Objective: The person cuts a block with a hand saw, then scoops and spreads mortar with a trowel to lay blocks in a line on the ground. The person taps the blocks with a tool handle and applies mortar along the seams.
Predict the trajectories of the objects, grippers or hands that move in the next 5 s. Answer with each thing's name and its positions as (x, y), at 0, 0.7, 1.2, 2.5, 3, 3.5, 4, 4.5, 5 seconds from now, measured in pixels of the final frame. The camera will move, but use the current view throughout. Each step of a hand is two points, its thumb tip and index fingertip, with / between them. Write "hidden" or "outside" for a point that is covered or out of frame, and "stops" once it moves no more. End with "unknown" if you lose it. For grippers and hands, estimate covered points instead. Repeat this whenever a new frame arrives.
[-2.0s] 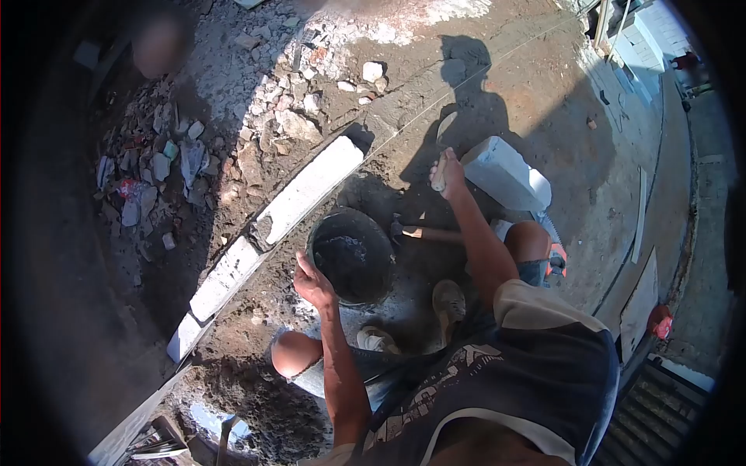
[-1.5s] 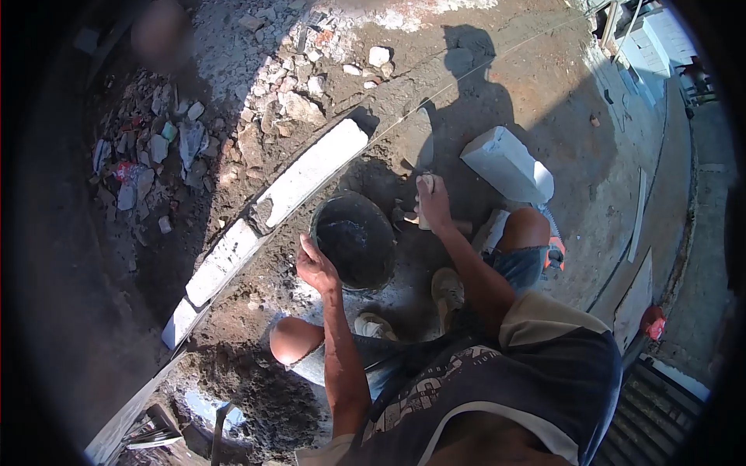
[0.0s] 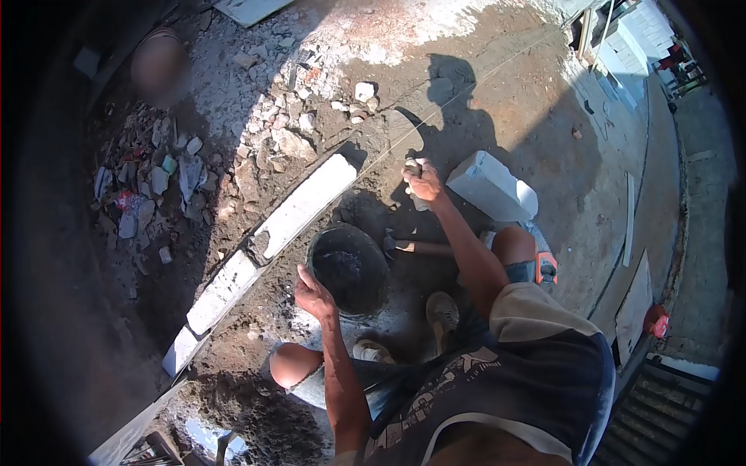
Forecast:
metal mortar trowel with wooden handle: (406, 142) (407, 235) (402, 239) (402, 240) (396, 237) (403, 230) (400, 220) (405, 229) (401, 229)
left hand: (301, 268)/(316, 280) (278, 277)/(288, 280) (262, 291)/(267, 289) (327, 263)/(292, 238) (318, 262)/(288, 237) (340, 388)/(332, 379) (360, 393)/(342, 386) (309, 397)/(276, 394) (354, 391)/(336, 380)
right hand: (404, 165)/(409, 165) (422, 253)/(429, 246) (405, 260)/(416, 251) (413, 262)/(415, 254) (409, 255)/(408, 252) (411, 252)/(409, 248) (407, 240)/(406, 237) (411, 247)/(412, 241) (412, 245)/(415, 242)

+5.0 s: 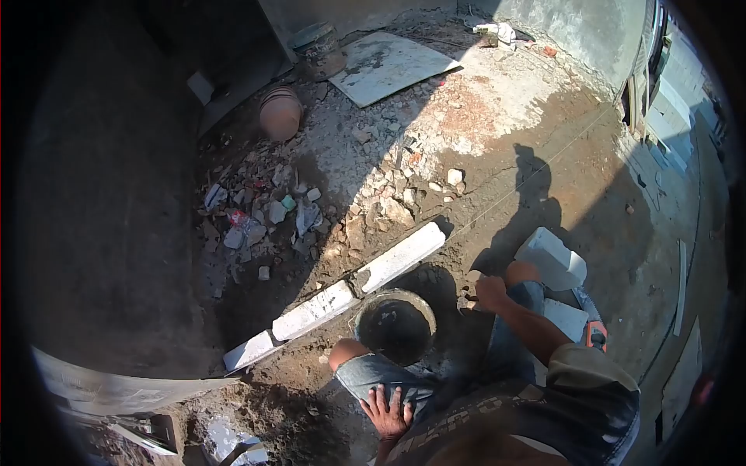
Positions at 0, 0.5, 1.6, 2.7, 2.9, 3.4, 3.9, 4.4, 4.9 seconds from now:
left hand: (409, 404)/(398, 390) (396, 395)/(362, 391) (394, 397)/(370, 392) (304, 364)/(276, 365) (241, 380)/(214, 377) (133, 378)/(114, 362) (258, 394)/(240, 387) (389, 398)/(362, 393) (325, 313)/(304, 303)

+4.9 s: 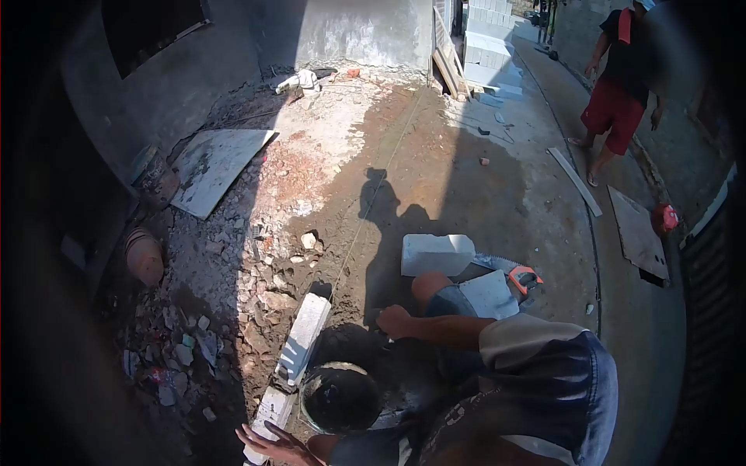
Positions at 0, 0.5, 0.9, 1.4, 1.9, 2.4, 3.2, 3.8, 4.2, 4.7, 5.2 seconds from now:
left hand: (264, 424)/(242, 424) (269, 421)/(253, 419) (280, 418)/(265, 414) stops
right hand: (388, 335)/(388, 328) (397, 316)/(397, 311) (393, 315)/(386, 311) (377, 322)/(367, 314) (375, 312)/(366, 300) (380, 313)/(367, 304) stops

